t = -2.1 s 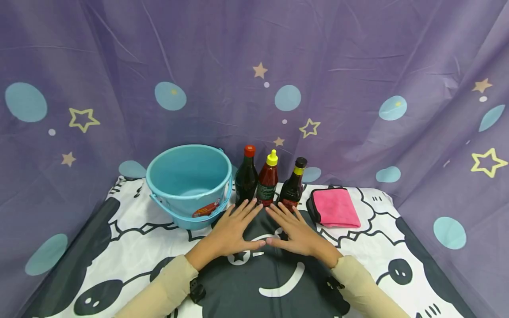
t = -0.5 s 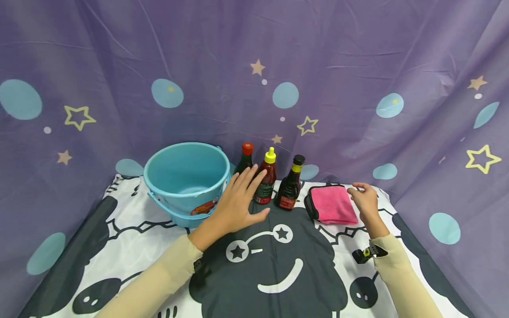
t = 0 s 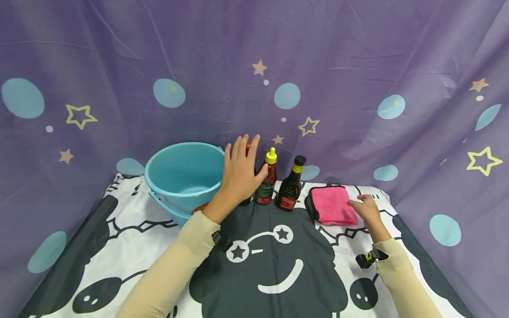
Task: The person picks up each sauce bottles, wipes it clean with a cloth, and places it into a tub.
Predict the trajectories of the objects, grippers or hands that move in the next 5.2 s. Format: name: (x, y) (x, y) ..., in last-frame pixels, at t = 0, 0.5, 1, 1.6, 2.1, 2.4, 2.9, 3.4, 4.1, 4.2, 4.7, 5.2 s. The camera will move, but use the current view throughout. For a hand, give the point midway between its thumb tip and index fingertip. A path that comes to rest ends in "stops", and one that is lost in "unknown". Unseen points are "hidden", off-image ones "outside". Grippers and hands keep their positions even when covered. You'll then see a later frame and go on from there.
dark sauce bottle with red cap: (244, 176) (244, 176) (244, 176) (245, 179) (245, 178) (244, 178) (246, 178) (250, 181) (254, 199) stops
left hand: (257, 151) (248, 145) (249, 146) (250, 149) (250, 148) (250, 147) (247, 155) (252, 154) (259, 178) (259, 180) (261, 181) (266, 178)
right hand: (348, 201) (344, 216) (341, 209) (338, 207) (337, 202) (340, 202) (339, 196) (340, 195) (337, 191) (336, 191) (337, 198) (338, 193)

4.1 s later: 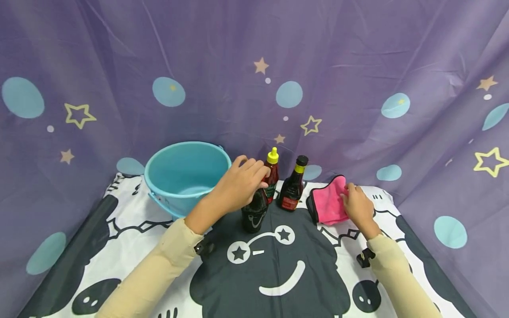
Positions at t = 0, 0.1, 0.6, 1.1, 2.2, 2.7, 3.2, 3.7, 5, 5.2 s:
pink cloth with black edging: (329, 202) (329, 202) (332, 203) (334, 202) (334, 151) (314, 160) (289, 178) (279, 182) (278, 186) (277, 188)
right hand: (339, 191) (338, 191) (340, 198) (340, 193) (347, 144) (324, 151) (289, 171) (259, 187) (264, 197) (266, 196)

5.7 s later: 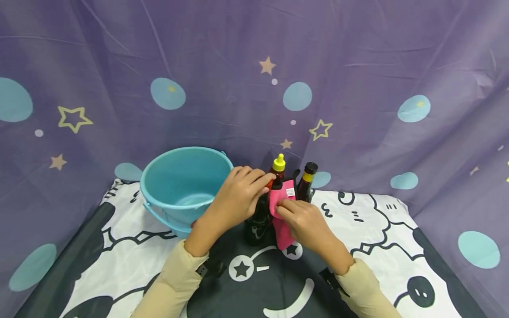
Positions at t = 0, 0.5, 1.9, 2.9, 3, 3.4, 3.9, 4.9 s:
pink cloth with black edging: (281, 209) (281, 213) (284, 222) (286, 195) (283, 197) (278, 196) (275, 197) (279, 204)
right hand: (276, 211) (276, 215) (271, 234) (287, 193) (280, 194) (264, 199) (266, 204) (266, 215)

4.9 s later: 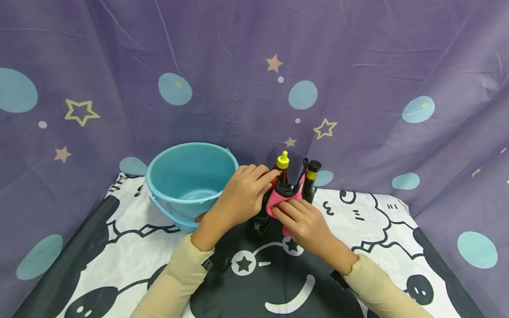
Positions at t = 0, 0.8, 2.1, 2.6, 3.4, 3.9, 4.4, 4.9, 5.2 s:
pink cloth with black edging: (283, 201) (288, 212) (293, 222) (293, 222) (288, 190) (283, 194) (283, 186) (281, 192) (280, 192)
right hand: (271, 211) (274, 223) (270, 243) (288, 223) (287, 179) (270, 196) (278, 194) (279, 200) (279, 199)

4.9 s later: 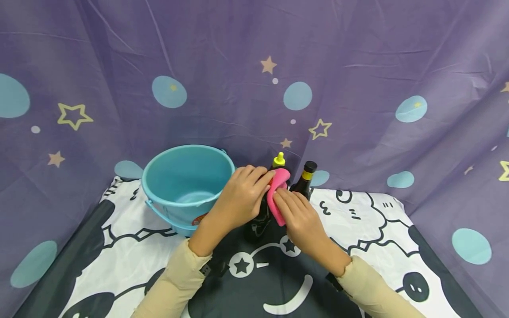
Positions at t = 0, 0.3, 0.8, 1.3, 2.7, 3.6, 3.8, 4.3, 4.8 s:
pink cloth with black edging: (277, 193) (276, 193) (275, 195) (275, 201) (276, 209) (284, 222) (284, 225) (278, 224) (294, 215)
right hand: (276, 201) (275, 200) (271, 205) (270, 210) (272, 220) (266, 235) (265, 239) (278, 233) (295, 205)

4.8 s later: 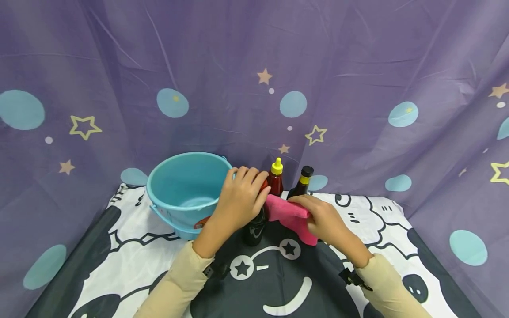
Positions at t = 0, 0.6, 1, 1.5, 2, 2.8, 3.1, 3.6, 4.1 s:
pink cloth with black edging: (292, 217) (297, 213) (298, 210) (298, 209) (300, 205) (285, 192) (276, 192) stops
right hand: (292, 208) (301, 202) (303, 198) (303, 198) (306, 193) (290, 182) (274, 191) (266, 198) (270, 199)

